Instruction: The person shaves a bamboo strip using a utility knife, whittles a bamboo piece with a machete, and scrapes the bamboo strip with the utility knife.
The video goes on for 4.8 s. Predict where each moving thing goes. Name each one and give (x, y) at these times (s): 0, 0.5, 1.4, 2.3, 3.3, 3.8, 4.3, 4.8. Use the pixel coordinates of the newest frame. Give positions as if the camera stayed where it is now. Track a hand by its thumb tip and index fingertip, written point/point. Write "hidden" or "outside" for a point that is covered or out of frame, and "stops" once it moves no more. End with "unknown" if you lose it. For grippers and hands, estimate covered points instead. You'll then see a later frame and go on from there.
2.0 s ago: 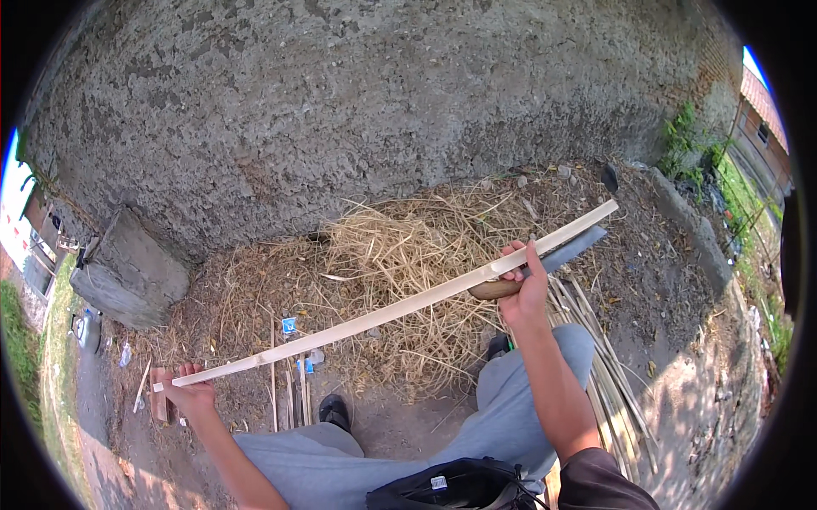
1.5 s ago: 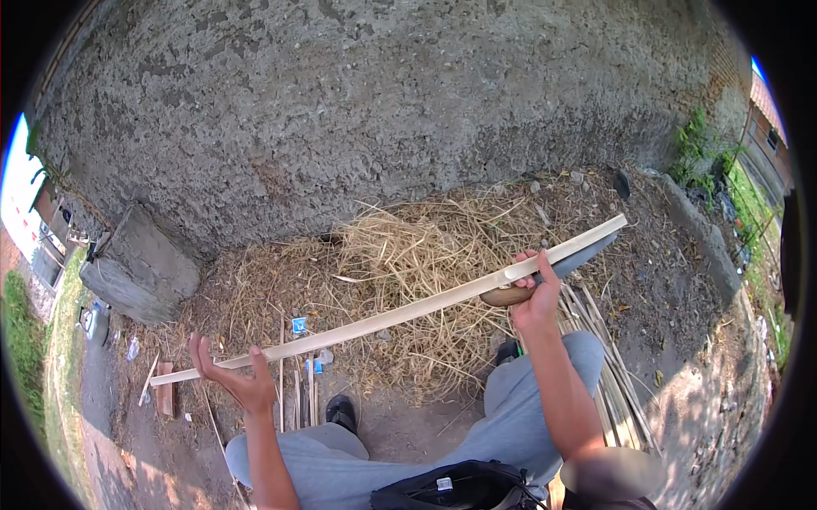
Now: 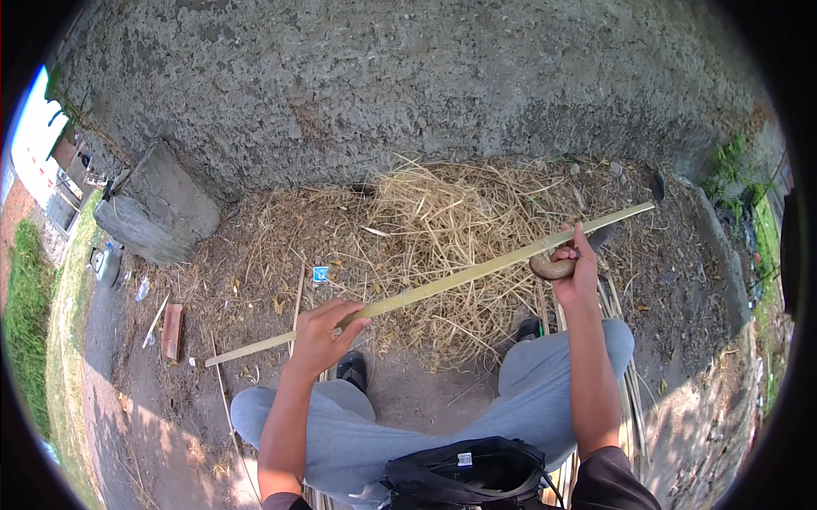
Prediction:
long bamboo strip: (428, 289) (423, 302) (303, 305) (312, 243) (362, 255) (346, 251) (372, 258) (361, 261)
machete with curved wooden handle: (577, 256) (577, 254) (543, 273) (378, 264) (377, 263) (370, 265) (380, 260) (370, 261)
left hand: (367, 321)/(361, 309) (369, 325)/(368, 323) (104, 321)/(132, 345) (245, 106)/(256, 190) (290, 94)/(316, 156) (269, 102)/(288, 159) (296, 94)/(318, 155) (282, 98)/(300, 155)
right hand: (579, 225)/(572, 229) (573, 227)/(569, 233) (535, 248)/(534, 260) (395, 293)/(386, 293) (384, 292)/(380, 280) (384, 295)/(382, 285) (386, 284)/(380, 274) (379, 290)/(377, 274)

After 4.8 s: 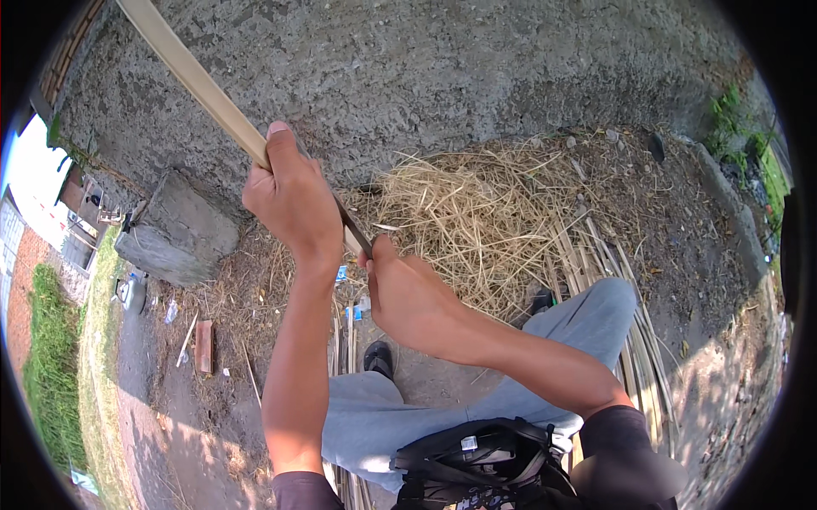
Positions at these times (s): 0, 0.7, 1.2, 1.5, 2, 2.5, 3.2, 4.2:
long bamboo strip: (351, 242) (352, 242) (359, 255) (357, 259) (332, 247) (318, 241) (307, 244) (287, 260)
machete with curved wooden handle: (364, 245) (373, 257) (388, 275) (389, 281) (390, 286) (400, 301) (419, 322) (426, 325)
left hand: (273, 129)/(293, 169) (271, 130)/(290, 176) (285, 130)/(301, 175) (279, 133)/(292, 178) (262, 141)/(272, 190) (246, 156)/(253, 196) (240, 162)/(242, 209) (202, 190)/(213, 240)
right hand: (373, 267)/(372, 256) (384, 284)/(382, 274) (395, 290)/(395, 283) (399, 301)/(398, 296) (408, 311)/(408, 306) (410, 323)/(410, 319) (431, 338)/(434, 336) (438, 342)/(443, 341)

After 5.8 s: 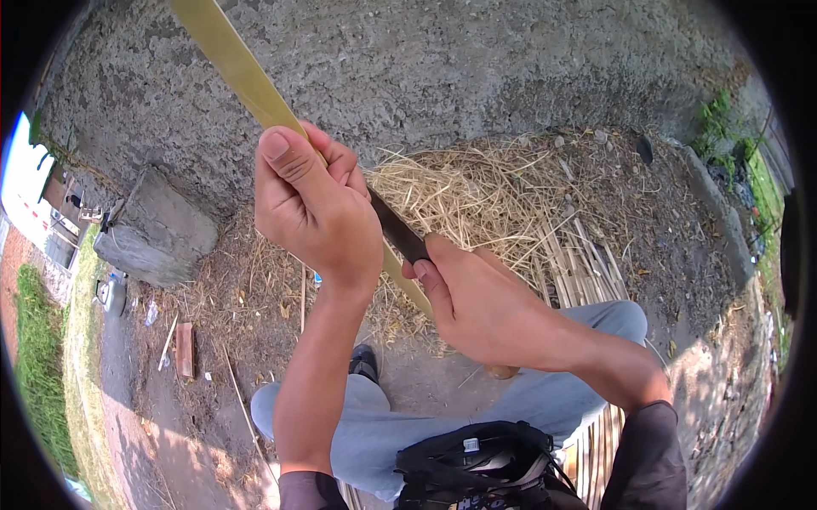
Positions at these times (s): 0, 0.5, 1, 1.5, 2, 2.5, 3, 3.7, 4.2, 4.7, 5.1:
long bamboo strip: (388, 260) (393, 262) (402, 264) (385, 259) (377, 268) (344, 263) (344, 264) (309, 255) (310, 256) (297, 264) (293, 261)
machete with curved wooden handle: (410, 245) (410, 258) (416, 262) (412, 277) (414, 285) (407, 293) (407, 299) (402, 304) (426, 319) (413, 323) (407, 326)
left hand: (267, 127)/(324, 143) (265, 122)/(323, 146) (273, 124)/(331, 148) (257, 131)/(316, 155) (242, 134)/(307, 157) (219, 155)/(277, 170) (208, 154)/(269, 171) (190, 177)/(235, 182) (175, 191)/(228, 188) (173, 199)/(211, 202) (167, 196)/(211, 200)
right hand: (430, 273)/(426, 284) (426, 286)/(423, 288) (433, 295)/(436, 296) (427, 293)/(432, 290) (426, 313)/(432, 314) (424, 321)/(428, 320) (422, 328)/(429, 322) (419, 331)/(426, 328) (434, 338)/(440, 336) (427, 351)/(434, 348) (425, 350)/(431, 343)

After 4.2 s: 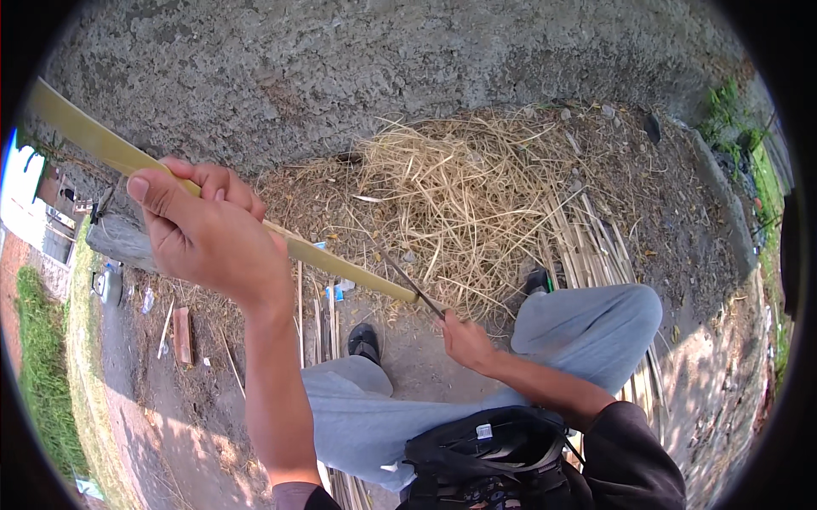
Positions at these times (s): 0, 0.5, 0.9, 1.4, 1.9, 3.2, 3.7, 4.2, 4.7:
long bamboo strip: (294, 246) (279, 254) (275, 251) (278, 245) (265, 262) (251, 282) (269, 267) (231, 296) (242, 331)
machete with curved wooden handle: (428, 302) (414, 306) (407, 309) (452, 317) (436, 308) (436, 315) (472, 324) (475, 330) (459, 318)
left hand: (125, 178)/(190, 168) (128, 187)/(174, 186) (121, 185)/(174, 184) (123, 184)/(174, 176) (119, 219)/(161, 207) (97, 262)/(137, 250) (103, 248)/(156, 233) (87, 268)/(128, 261) (64, 430)/(89, 439)
right hand: (437, 322)/(443, 320) (429, 336)/(436, 333) (427, 335)/(432, 327) (456, 326)/(460, 326) (447, 329)/(451, 323) (456, 341)/(456, 336) (476, 342)/(479, 338) (475, 339)/(480, 335) (463, 324)/(476, 324)

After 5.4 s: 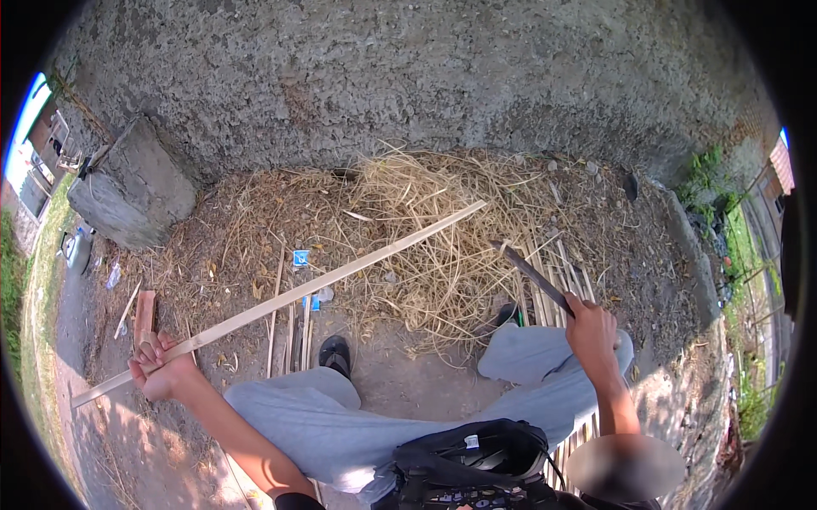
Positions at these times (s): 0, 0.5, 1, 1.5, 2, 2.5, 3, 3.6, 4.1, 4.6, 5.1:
long bamboo strip: (287, 298) (263, 307) (280, 319) (300, 308) (302, 311) (296, 315) (300, 314) (310, 290) (329, 289) (323, 289) (355, 244)
machete with curved wooden handle: (551, 291) (467, 311) (423, 382) (428, 415) (429, 417) (426, 415) (430, 390) (430, 390) (430, 390) (430, 390) hidden
green utility knife: (520, 314) (520, 314) (520, 314) (520, 314) (520, 314) (520, 314) (520, 314) hidden hidden (583, 276) (507, 231)
left hand: (130, 360)/(144, 364) (137, 363)/(153, 367) (134, 368)/(151, 374) (136, 353)/(152, 362) (136, 347)/(151, 356) (131, 351)/(148, 359) (129, 352)/(145, 363) (141, 347)/(155, 351) (146, 345)/(158, 351) (139, 354)/(153, 360) (157, 316)/(168, 320)
right hand: (576, 316)/(571, 297) (483, 317)/(481, 312) (442, 396)/(441, 386) (454, 419)/(443, 412) (455, 422)/(442, 415) (451, 421)/(440, 415) (569, 257)/(572, 233) (526, 358)/(529, 359) (527, 353)/(529, 354) (577, 260)/(573, 262) (494, 201)/(477, 205)

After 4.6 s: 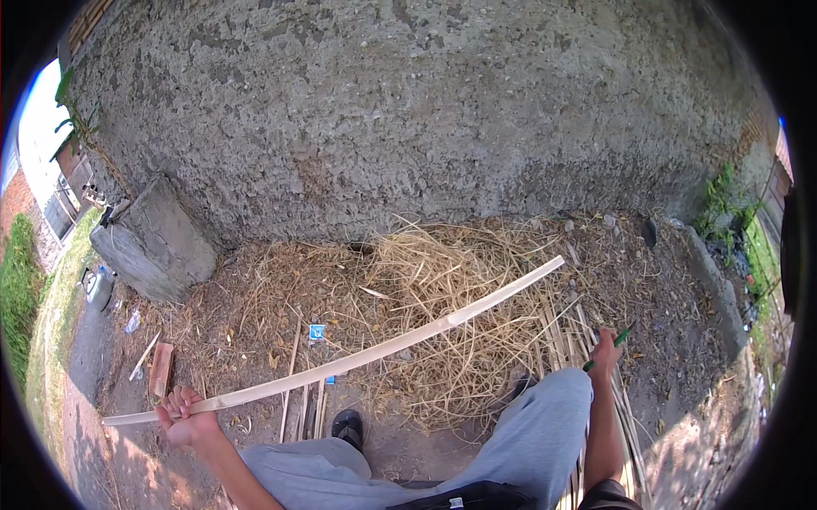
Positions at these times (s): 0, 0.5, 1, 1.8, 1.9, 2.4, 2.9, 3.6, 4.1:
long bamboo strip: (338, 366) (364, 335) (427, 318) (459, 331) (459, 331) (474, 329) (466, 325) (430, 292) (440, 339)
green utility knife: (609, 348) (522, 320) (543, 304) (541, 318) (541, 318) (527, 322) (513, 322) (531, 301) (501, 320)
left hand: (155, 402)/(168, 411) (175, 372)/(185, 378) (264, 337)/(229, 321) (413, 324)/(415, 328) (402, 316)/(407, 325) (464, 333)/(457, 316) (407, 309)/(408, 311) (398, 323)/(395, 303) (394, 379)/(410, 395)
right hand: (604, 329)/(600, 330) (510, 289)/(493, 292) (551, 274)/(536, 274) (552, 291)/(535, 290) (553, 291)/(536, 290) (530, 297)/(516, 297) (506, 297)/(492, 300) (513, 288)/(509, 284) (487, 300)/(471, 302)

